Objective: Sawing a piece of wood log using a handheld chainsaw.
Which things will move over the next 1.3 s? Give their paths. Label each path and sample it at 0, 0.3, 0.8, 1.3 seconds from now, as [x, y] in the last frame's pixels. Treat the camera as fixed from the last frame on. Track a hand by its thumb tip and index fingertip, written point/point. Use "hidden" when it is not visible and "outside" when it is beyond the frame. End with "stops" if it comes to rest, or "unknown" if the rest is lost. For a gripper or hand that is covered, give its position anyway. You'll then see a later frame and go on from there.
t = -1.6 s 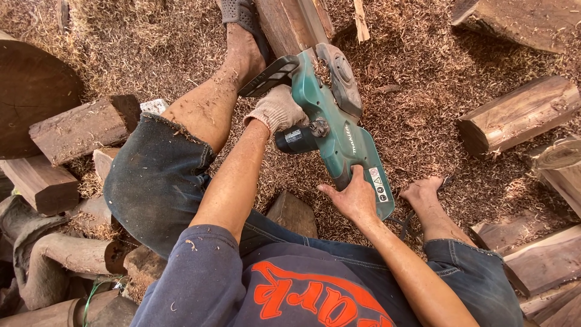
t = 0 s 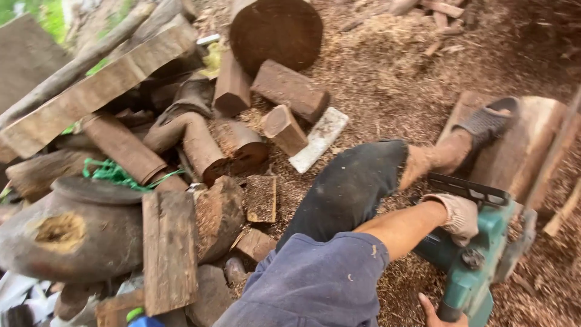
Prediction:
teal Makita chainsaw: [486, 250] [459, 229] [450, 224] [447, 225]
left hand: [457, 242]/[456, 232] [440, 218]/[433, 210] [431, 215]/[425, 205] [429, 218]/[420, 206]
right hand: [426, 295]/[449, 307] [413, 275]/[436, 282] [413, 269]/[426, 268] [410, 269]/[424, 265]

